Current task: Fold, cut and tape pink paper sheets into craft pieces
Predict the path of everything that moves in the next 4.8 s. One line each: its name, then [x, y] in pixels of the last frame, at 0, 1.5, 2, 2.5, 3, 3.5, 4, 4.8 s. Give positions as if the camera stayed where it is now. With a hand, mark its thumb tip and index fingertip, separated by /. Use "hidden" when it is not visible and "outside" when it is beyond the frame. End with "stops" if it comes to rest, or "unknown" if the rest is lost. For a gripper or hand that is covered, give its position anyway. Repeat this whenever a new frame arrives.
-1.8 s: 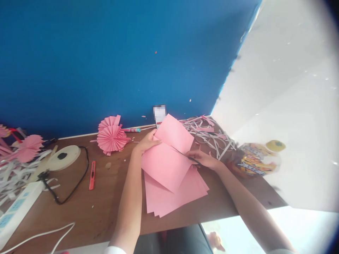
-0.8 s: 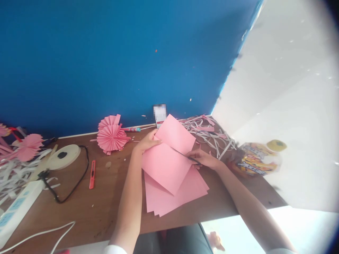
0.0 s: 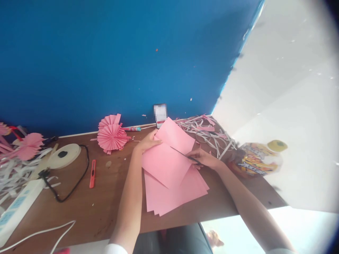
pink paper offcut: [175, 135] [181, 134] [181, 135] [181, 135] [181, 135] [181, 137] stops
left hand: [164, 141]/[164, 130] [168, 139]/[166, 140] [168, 138]/[166, 140] [170, 140]/[170, 136] [170, 140]/[170, 136] [170, 140]/[169, 137] [169, 141]/[169, 138] [168, 140]/[166, 135]

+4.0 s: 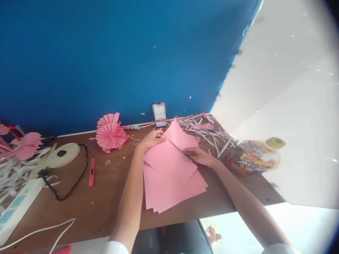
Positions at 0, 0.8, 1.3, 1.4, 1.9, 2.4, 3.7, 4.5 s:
pink paper sheet: [171, 165] [171, 164] [172, 166] [172, 167] [174, 170] [175, 170] [177, 173] [177, 173]
pink paper offcut: [180, 136] [180, 137] [182, 140] [183, 140] [185, 141] [186, 140] stops
left hand: [168, 139]/[168, 136] [167, 139]/[165, 133] [168, 142]/[170, 136] [169, 144]/[171, 136] [171, 146]/[175, 135] [171, 145]/[174, 136] stops

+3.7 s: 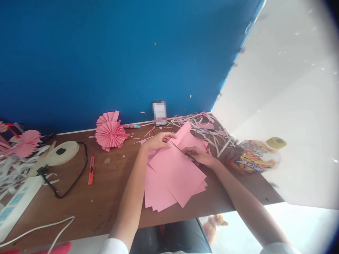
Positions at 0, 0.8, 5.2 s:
black-handled scissors: [184, 153] [184, 153] [198, 145]
pink paper sheet: [177, 171] [177, 171] [147, 174]

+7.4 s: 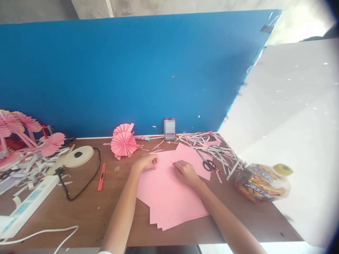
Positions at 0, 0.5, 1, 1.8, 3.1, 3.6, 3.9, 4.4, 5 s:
pink paper sheet: [160, 183] [163, 184] [163, 181] [166, 182] [166, 180] [167, 178] [165, 175] [161, 174] [163, 165]
left hand: [155, 168]/[157, 164] [158, 168]/[160, 166] [163, 160]/[164, 162] [168, 157]/[166, 158] [161, 158]/[162, 157] [160, 155]/[164, 152] [162, 151]/[166, 150] [162, 150]/[163, 152] [170, 151]/[168, 155]
right hand: [178, 168]/[174, 167] [177, 166]/[173, 165] [174, 168]/[174, 171] [175, 171]/[176, 176] [179, 163]/[177, 162] [183, 164]/[180, 160] [181, 166]/[174, 158] [177, 175]/[169, 173] [178, 164]/[177, 167]

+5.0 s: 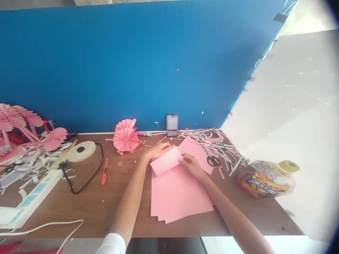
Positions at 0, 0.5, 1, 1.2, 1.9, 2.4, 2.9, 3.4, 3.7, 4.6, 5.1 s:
pink paper sheet: [166, 161] [168, 161] [167, 159] [165, 162] [173, 171] [172, 169] [172, 168] [174, 168] [174, 174] [181, 179] [181, 181]
left hand: [173, 147]/[171, 151] [169, 155]/[171, 150] [166, 153]/[171, 151] [167, 149]/[165, 152] [169, 153]/[169, 151] [159, 153]/[160, 149] [159, 151]/[160, 145] [158, 153]/[157, 146] [161, 154]/[161, 153] [169, 160]/[169, 163] [166, 161]/[161, 164]
right hand: [181, 160]/[180, 162] [182, 158]/[181, 158] [182, 157]/[181, 155] [183, 159]/[182, 159] [182, 158]/[182, 153] [182, 158]/[182, 155] [184, 158]/[183, 157] [185, 158]/[183, 149] [183, 160]/[180, 154] [182, 163]/[177, 162] [182, 160]/[179, 159]

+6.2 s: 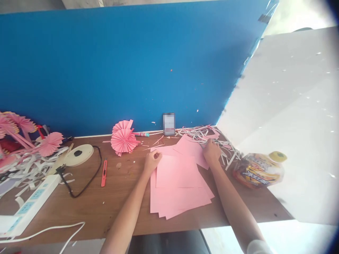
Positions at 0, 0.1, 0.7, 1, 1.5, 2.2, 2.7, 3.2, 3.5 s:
thin white paper strip: hidden [210, 141] [175, 149] stops
left hand: [162, 154]/[160, 158] [160, 153]/[160, 153] [174, 160]/[174, 156] [171, 158]/[172, 158] [168, 156]/[169, 150] [169, 158]/[168, 148] [168, 159]/[169, 148] [165, 158]/[169, 147] [171, 159]/[169, 148]
right hand: [209, 146]/[209, 143] [210, 144]/[209, 140] [178, 155]/[176, 150] [178, 155]/[178, 152] [179, 155]/[180, 150] [179, 154]/[180, 152] [177, 156]/[179, 155] [177, 157]/[179, 155] [179, 156]/[180, 152]

